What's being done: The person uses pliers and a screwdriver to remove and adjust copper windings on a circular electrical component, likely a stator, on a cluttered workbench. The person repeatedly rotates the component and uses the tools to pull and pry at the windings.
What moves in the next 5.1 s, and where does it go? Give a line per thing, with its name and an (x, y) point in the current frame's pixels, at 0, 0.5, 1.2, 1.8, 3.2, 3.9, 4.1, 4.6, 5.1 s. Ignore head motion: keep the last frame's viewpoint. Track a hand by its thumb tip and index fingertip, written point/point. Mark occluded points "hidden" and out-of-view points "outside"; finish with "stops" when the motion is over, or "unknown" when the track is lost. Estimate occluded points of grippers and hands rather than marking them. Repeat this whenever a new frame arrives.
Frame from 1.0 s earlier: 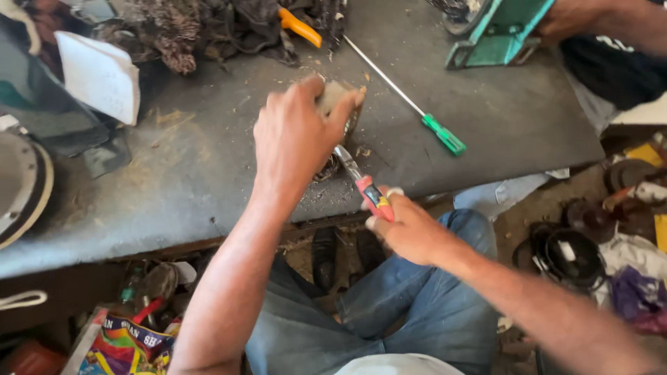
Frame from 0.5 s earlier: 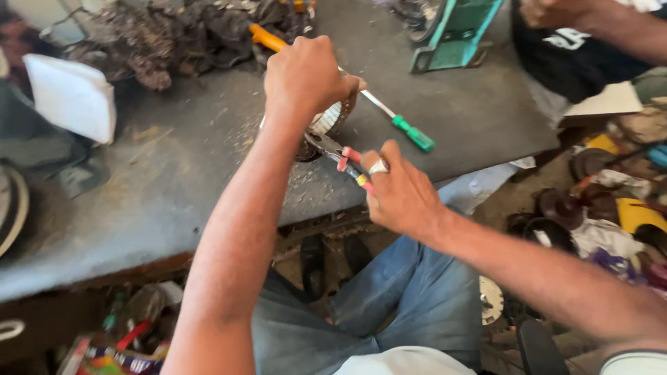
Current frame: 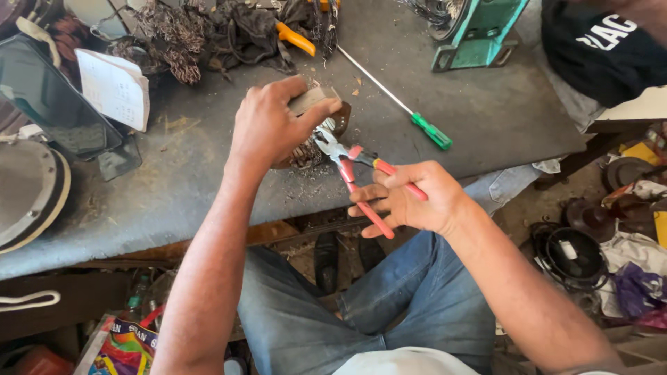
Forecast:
ring-shaped metal stator with copper windings: (316, 125) (314, 121) (306, 128) (309, 129) (324, 138) (323, 125) (320, 134) (328, 139) (326, 137)
red-handled pliers: (354, 167) (336, 162) (367, 198) (345, 197) (377, 187) (360, 189) (367, 203) (365, 209) (359, 207)
left hand: (340, 102)/(309, 93) (333, 94)/(305, 88) (321, 103)/(296, 100) (329, 110)/(301, 106) (362, 116)/(331, 95) (359, 102)/(335, 96) (329, 85)/(314, 101) (340, 117)/(322, 121) (343, 117)/(324, 116)
right hand: (382, 185)/(375, 183) (359, 200)/(356, 185) (376, 249)/(367, 224) (389, 221)/(376, 223) (392, 220)/(394, 195) (371, 217)/(376, 198) (377, 216)/(371, 195) (377, 235)/(366, 228) (372, 235)/(369, 234)

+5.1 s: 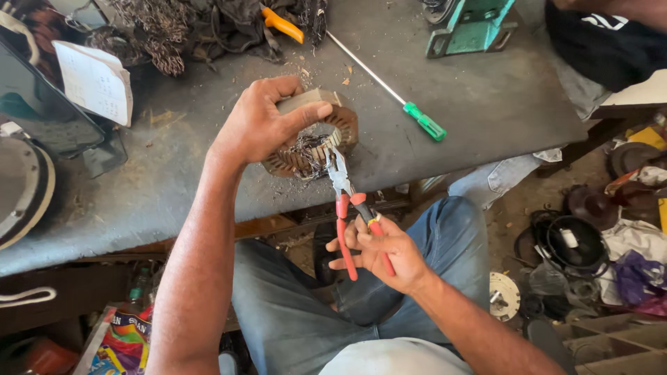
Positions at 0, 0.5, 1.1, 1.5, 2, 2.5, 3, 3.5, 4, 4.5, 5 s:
ring-shaped metal stator with copper windings: (312, 133) (320, 146) (313, 139) (317, 139) (307, 128) (308, 135) (316, 129) (310, 105) (311, 130) (305, 129) (315, 134)
red-handled pliers: (350, 205) (337, 186) (350, 196) (340, 182) (328, 167) (343, 193) (344, 166) (333, 159) (343, 175) (335, 189) (306, 191)
left hand: (329, 112)/(310, 111) (342, 130)/(316, 117) (334, 124)/(309, 120) (340, 127)/(311, 118) (332, 98)/(306, 92) (336, 119)/(309, 100) (342, 126)/(311, 116) (334, 106)/(320, 72) (332, 117)/(299, 115) (327, 98)/(299, 100) (328, 126)/(304, 112)
right hand: (364, 234)/(361, 233) (360, 227)/(353, 203) (358, 225)/(353, 211) (357, 218)/(350, 201) (338, 206)/(337, 187) (345, 210)/(338, 194) (348, 162)/(339, 167) (338, 208)/(338, 182) (351, 201)/(350, 194) (338, 219)/(338, 206) (324, 234)/(320, 187)

